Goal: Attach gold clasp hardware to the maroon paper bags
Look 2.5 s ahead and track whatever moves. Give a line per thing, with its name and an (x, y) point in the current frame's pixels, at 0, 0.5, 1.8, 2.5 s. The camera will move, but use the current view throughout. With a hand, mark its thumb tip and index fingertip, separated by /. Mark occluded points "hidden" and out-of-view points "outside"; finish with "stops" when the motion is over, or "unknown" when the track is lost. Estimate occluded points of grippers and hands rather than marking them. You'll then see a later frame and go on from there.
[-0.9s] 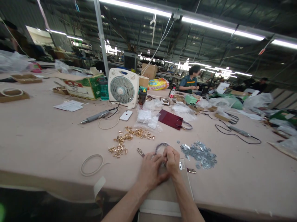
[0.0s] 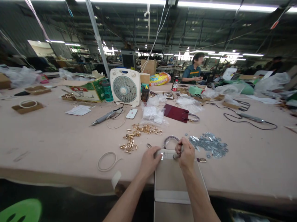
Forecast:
cylindrical metal pressing tool: (179, 153) (166, 157) (160, 151) (164, 148)
left hand: (160, 155)/(161, 149) (160, 155)/(162, 151) (163, 165)/(162, 153) (164, 167)/(162, 154)
right hand: (183, 139)/(179, 145) (170, 149)/(165, 157) (158, 139)/(158, 148) (166, 140)/(164, 150)

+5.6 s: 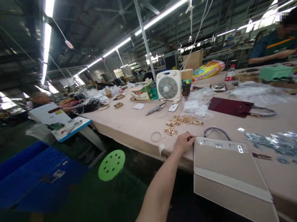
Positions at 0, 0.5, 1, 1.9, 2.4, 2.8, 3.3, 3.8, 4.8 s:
masking tape roll with loose strip: (162, 152) (162, 152) (161, 156) (173, 172) (173, 174) (181, 166) (182, 164) (183, 161) (184, 161)
left hand: (194, 139)/(196, 138) (191, 148)/(191, 139) (150, 144)/(151, 146) (187, 138)/(188, 143) (190, 141)/(194, 143) (193, 139)/(194, 142) (195, 134)/(198, 137) (198, 137)/(200, 137) (195, 137)/(198, 135)

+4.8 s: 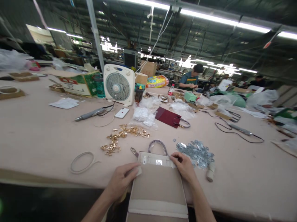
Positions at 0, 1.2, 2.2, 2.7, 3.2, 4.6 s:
masking tape roll with loose strip: (122, 196) (102, 220) (119, 202) (119, 199) (120, 198) (121, 203)
left hand: (138, 170)/(141, 163) (133, 179)/(139, 175) (137, 174)/(139, 176) (135, 173)/(137, 175) (134, 174)/(137, 172) (140, 176)/(143, 174)
right hand: (172, 157)/(172, 158) (137, 177)/(135, 180) (166, 164)/(164, 164) (160, 160)/(159, 163) (160, 161)/(158, 161) (166, 159)/(165, 160)

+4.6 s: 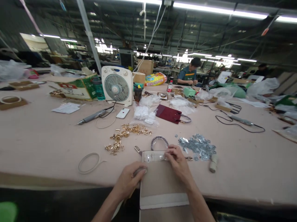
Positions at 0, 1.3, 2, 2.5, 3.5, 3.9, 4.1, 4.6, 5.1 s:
masking tape roll with loose strip: (128, 196) (137, 174) (125, 192) (116, 210) (118, 210) (120, 206) (117, 212) (118, 209) (116, 209)
left hand: (144, 171)/(147, 169) (143, 171)/(146, 169) (135, 169)/(139, 161) (139, 179)/(142, 158) (142, 177)/(147, 176) (139, 172)/(141, 178) (143, 178)/(145, 182) stops
right hand: (168, 154)/(167, 155) (161, 157)/(168, 148) (164, 156)/(163, 153) (154, 170)/(152, 165) (146, 176)/(144, 178) (145, 181)/(143, 186) (156, 164)/(154, 164) (147, 158)/(145, 160) (145, 159)/(144, 154)

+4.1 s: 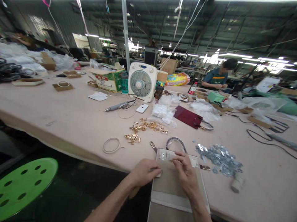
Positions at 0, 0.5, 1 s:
right hand: (175, 162)/(172, 161) (165, 153)/(163, 155) (162, 154)/(162, 149)

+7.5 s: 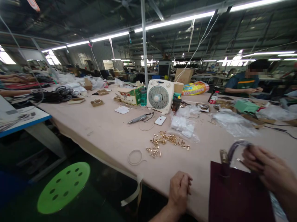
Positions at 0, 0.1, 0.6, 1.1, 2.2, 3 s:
maroon paper bag with handle: (239, 194) (217, 192) (214, 193) stops
small gold clasp: hidden hidden hidden (167, 154) (201, 170) (195, 167)
left hand: (185, 176)/(192, 181) (183, 174)/(187, 171) (184, 185)/(181, 172) (184, 182)/(185, 179) (188, 164)/(187, 162) (192, 165)/(193, 162)
right hand: (242, 149)/(244, 158) (231, 148)/(232, 157) (163, 153)/(161, 151) (168, 155)/(167, 155) (203, 171)/(201, 171) (197, 171)/(195, 168)

